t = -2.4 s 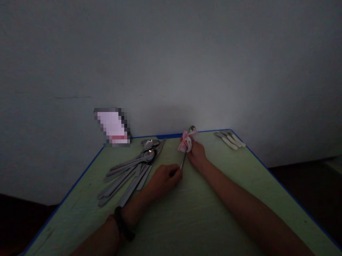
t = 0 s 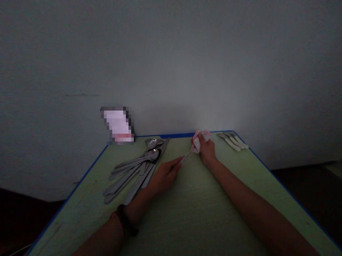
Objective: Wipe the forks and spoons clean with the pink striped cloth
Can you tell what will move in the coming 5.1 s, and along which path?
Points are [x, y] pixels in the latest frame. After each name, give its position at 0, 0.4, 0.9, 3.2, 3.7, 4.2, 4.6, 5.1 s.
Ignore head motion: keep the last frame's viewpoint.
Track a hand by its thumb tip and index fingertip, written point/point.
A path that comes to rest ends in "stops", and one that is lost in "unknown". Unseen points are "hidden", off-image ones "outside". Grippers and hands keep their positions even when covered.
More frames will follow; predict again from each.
pink striped cloth: [200, 140] [190, 146] [200, 141] [172, 153] [171, 152] [170, 153] [167, 154] [163, 158]
long-handled steel spoon: [188, 154] [184, 154] [188, 156] [224, 146] stops
left hand: [182, 164]/[186, 158] [181, 162]/[184, 155] [182, 164]/[188, 157] [184, 167]/[184, 171] [184, 168]/[183, 173] [157, 165]/[157, 152] [145, 162]/[141, 160] [137, 157]/[133, 163]
right hand: [201, 134]/[198, 138] [189, 140]/[185, 144] [204, 134]/[197, 137] [220, 142]/[223, 142] [222, 141]/[224, 142] [181, 150]/[180, 147] [169, 166]/[167, 155] [170, 168]/[164, 158]

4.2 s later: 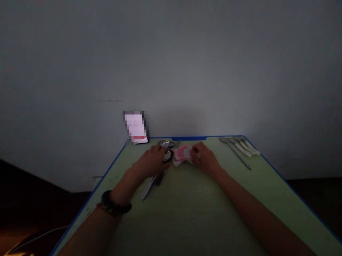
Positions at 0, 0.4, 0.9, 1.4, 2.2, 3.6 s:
pink striped cloth: [183, 154] [179, 155] [176, 158] [178, 156] [177, 158] [180, 157]
left hand: [171, 164]/[171, 153] [159, 161]/[155, 159] [152, 156]/[149, 161] [158, 154]/[153, 152] [147, 158]/[147, 156] [155, 161]/[150, 162]
right hand: [193, 152]/[192, 149] [182, 166]/[179, 155] [182, 168]/[177, 158] [183, 165]/[178, 156] [184, 165]/[178, 157] [185, 164]/[181, 156]

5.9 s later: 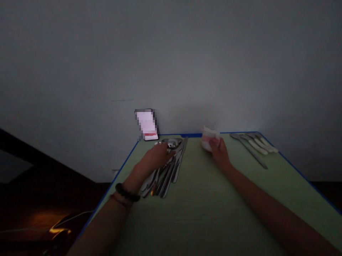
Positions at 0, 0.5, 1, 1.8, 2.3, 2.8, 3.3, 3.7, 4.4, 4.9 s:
round-bowled steel spoon: [161, 158] [172, 166] [170, 169] [189, 151] [195, 149] [199, 152] [201, 153] [200, 156] [201, 154] [203, 159]
left hand: [177, 155]/[174, 152] [177, 166]/[180, 162] [179, 168]/[182, 163] [194, 150]/[198, 156] [195, 152]/[200, 154] [201, 157]/[203, 157] [202, 159]/[202, 153] [203, 161]/[204, 158] [202, 160]/[205, 164] [204, 165]/[206, 170]
right hand: [211, 142]/[212, 139] [213, 140]/[213, 138] [214, 140]/[213, 138] [213, 143]/[212, 138] [214, 141]/[212, 138] [215, 140]/[209, 136] [218, 138]/[215, 135] [210, 146]/[209, 139] [214, 138]/[209, 137] [210, 142]/[208, 145]

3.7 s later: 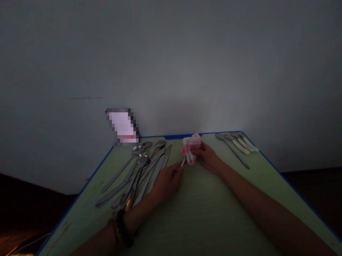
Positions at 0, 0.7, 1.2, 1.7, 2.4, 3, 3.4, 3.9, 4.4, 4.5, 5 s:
pink striped cloth: [191, 149] [192, 145] [193, 150] [195, 147] [200, 146] [200, 144] [196, 146] [200, 144] [198, 146] stops
round-bowled steel spoon: [183, 163] [184, 161] [186, 166] [187, 163] [189, 159] [189, 155] [190, 160] [192, 158] [191, 161] stops
left hand: [185, 168]/[188, 164] [185, 168]/[189, 170] [187, 173]/[190, 177] [186, 171]/[190, 176] [186, 169]/[190, 171] [184, 167]/[186, 158] [187, 180]/[192, 171] [188, 183]/[194, 178] [189, 181]/[194, 182] stops
right hand: [194, 151]/[193, 143] [197, 142]/[192, 141] [194, 147]/[192, 150] [193, 148]/[193, 147] [202, 141]/[197, 139] [203, 138]/[201, 138] [197, 143]/[195, 142] [207, 136]/[201, 137] [199, 141]/[196, 140] [199, 141]/[196, 140] [196, 146]/[194, 144]

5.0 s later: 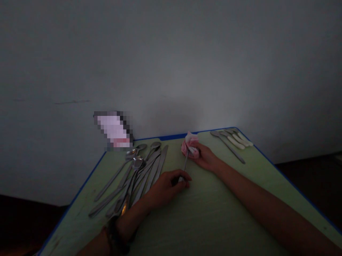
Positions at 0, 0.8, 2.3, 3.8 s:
left hand: [187, 184]/[190, 182] [186, 185]/[190, 183] [186, 181]/[190, 182] [182, 173]/[186, 169]
right hand: [191, 145]/[188, 143] [190, 145]/[189, 144] [200, 135]/[190, 138] [197, 135]/[186, 139]

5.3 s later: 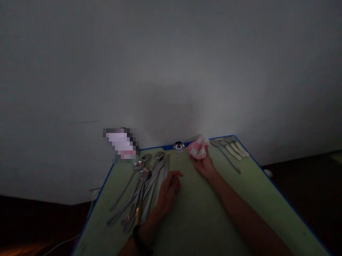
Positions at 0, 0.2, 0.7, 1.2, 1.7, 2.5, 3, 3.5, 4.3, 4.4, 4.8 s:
pink striped cloth: [198, 148] [193, 148] [191, 151] [190, 151] [189, 155] stops
round-bowled steel spoon: [176, 164] [185, 167] [184, 165] [183, 165] [184, 170] stops
left hand: [179, 177]/[183, 177] [185, 180]/[189, 182] [184, 179]/[188, 181] [184, 179]/[188, 177] [185, 182]/[190, 179] [185, 182]/[190, 184] [185, 183]/[191, 184] [185, 183]/[191, 184] [186, 181]/[184, 168] stops
right hand: [205, 146]/[199, 145] [202, 145]/[194, 145] [196, 150]/[193, 148] [195, 148]/[190, 146] [190, 155]/[189, 154] [191, 152]/[187, 151] stops

